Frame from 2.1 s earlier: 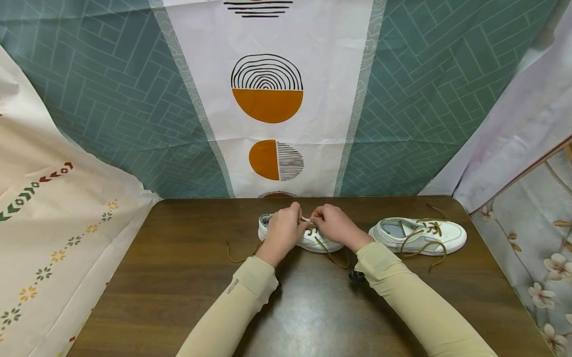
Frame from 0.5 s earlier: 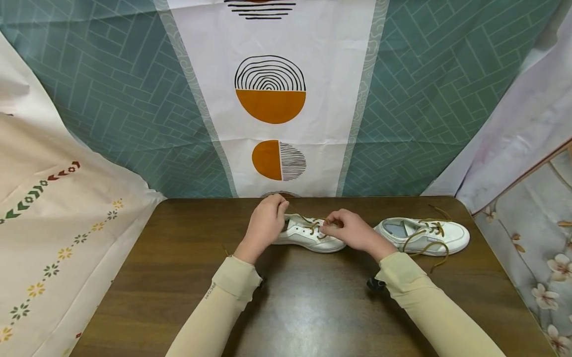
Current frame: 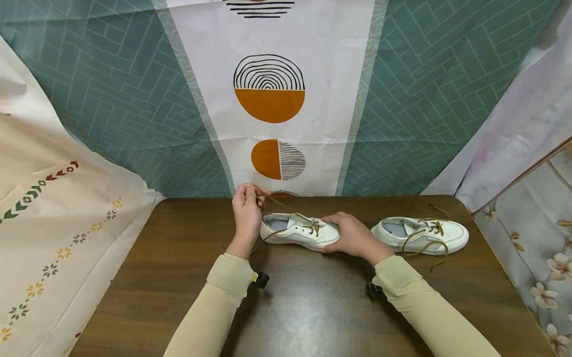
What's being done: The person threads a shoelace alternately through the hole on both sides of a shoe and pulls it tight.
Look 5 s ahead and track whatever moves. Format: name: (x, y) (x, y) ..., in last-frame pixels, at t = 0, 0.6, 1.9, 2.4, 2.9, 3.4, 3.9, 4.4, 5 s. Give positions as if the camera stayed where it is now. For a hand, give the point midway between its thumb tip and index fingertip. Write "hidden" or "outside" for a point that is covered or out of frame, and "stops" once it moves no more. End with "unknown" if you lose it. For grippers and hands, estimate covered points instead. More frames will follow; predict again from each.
brown shoelace: (302, 218) (299, 218) (293, 223) (301, 228) (314, 241) (318, 244) (315, 232) (313, 234) (312, 240)
left hand: (254, 189) (259, 190) (267, 198) (269, 191) (290, 202) (307, 218) (274, 218) (275, 206) (304, 225)
right hand: (319, 236) (319, 235) (308, 224) (302, 247) (315, 258) (307, 235) (315, 212) (313, 204) (302, 215)

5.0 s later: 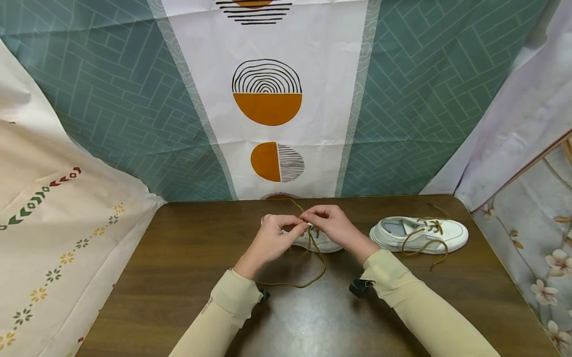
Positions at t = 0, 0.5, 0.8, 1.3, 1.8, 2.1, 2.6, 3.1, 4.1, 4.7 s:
brown shoelace: (312, 240) (313, 246) (313, 246) (315, 247) (315, 249) (316, 250) (316, 249) (310, 254) (312, 236) (310, 232)
left hand: (303, 225) (297, 211) (295, 219) (294, 240) (296, 241) (298, 231) (305, 234) (302, 226) (282, 217) (264, 198)
right hand: (301, 216) (297, 223) (302, 227) (305, 230) (304, 234) (304, 234) (303, 234) (304, 233) (313, 233) (313, 233)

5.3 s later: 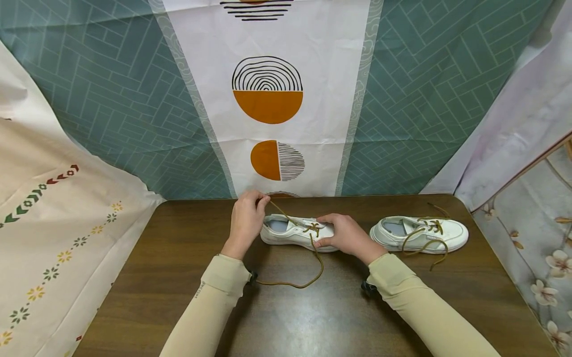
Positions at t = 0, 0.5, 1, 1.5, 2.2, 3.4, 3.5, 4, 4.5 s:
brown shoelace: (310, 231) (311, 232) (310, 234) (309, 232) (315, 220) (312, 227) stops
left hand: (266, 200) (261, 203) (249, 211) (279, 215) (290, 214) (303, 207) (304, 208) (304, 211) (306, 213)

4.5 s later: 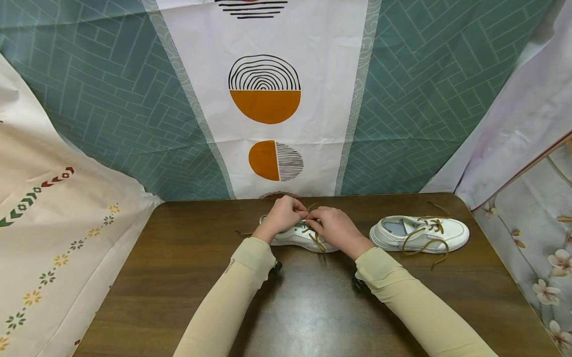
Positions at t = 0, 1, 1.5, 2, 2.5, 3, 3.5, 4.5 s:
brown shoelace: (312, 227) (312, 228) (313, 228) (310, 226) (301, 220) (300, 220) (299, 224) (295, 224)
left hand: (305, 213) (298, 222) (302, 213) (281, 212) (260, 185) (263, 187) (262, 182) (283, 219)
right hand: (304, 222) (306, 221) (317, 216) (319, 225) (320, 227) (319, 226) (317, 224) (296, 232)

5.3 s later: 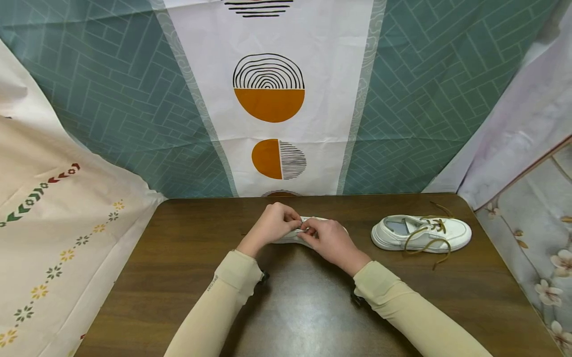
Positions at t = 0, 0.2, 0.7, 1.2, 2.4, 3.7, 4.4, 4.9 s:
left hand: (298, 223) (299, 224) (298, 226) (300, 233) (296, 241) (245, 247) (251, 231) (239, 176)
right hand: (298, 234) (299, 235) (298, 234) (301, 237) (304, 236) (304, 231) (299, 222) (299, 217)

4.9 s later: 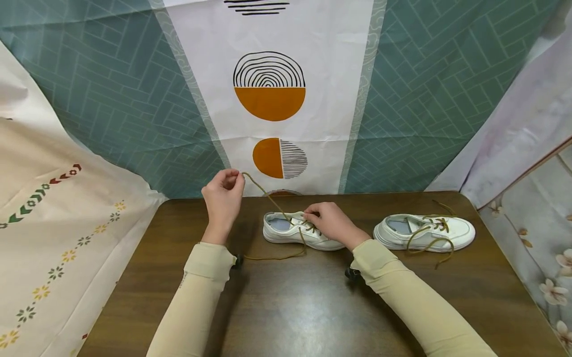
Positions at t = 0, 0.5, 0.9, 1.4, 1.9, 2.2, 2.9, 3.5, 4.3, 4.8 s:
brown shoelace: (295, 224) (302, 231) (304, 233) (304, 233) (303, 231) (302, 224) (304, 230) (305, 228) (306, 231) (304, 226)
left hand: (240, 176) (278, 191) (294, 218) (297, 221) (290, 210) (290, 208) (273, 205) (260, 205) (251, 210) (252, 213)
right hand: (301, 217) (301, 215) (300, 215) (301, 214) (304, 202) (304, 191) (311, 217) (300, 205) (309, 201) (307, 201)

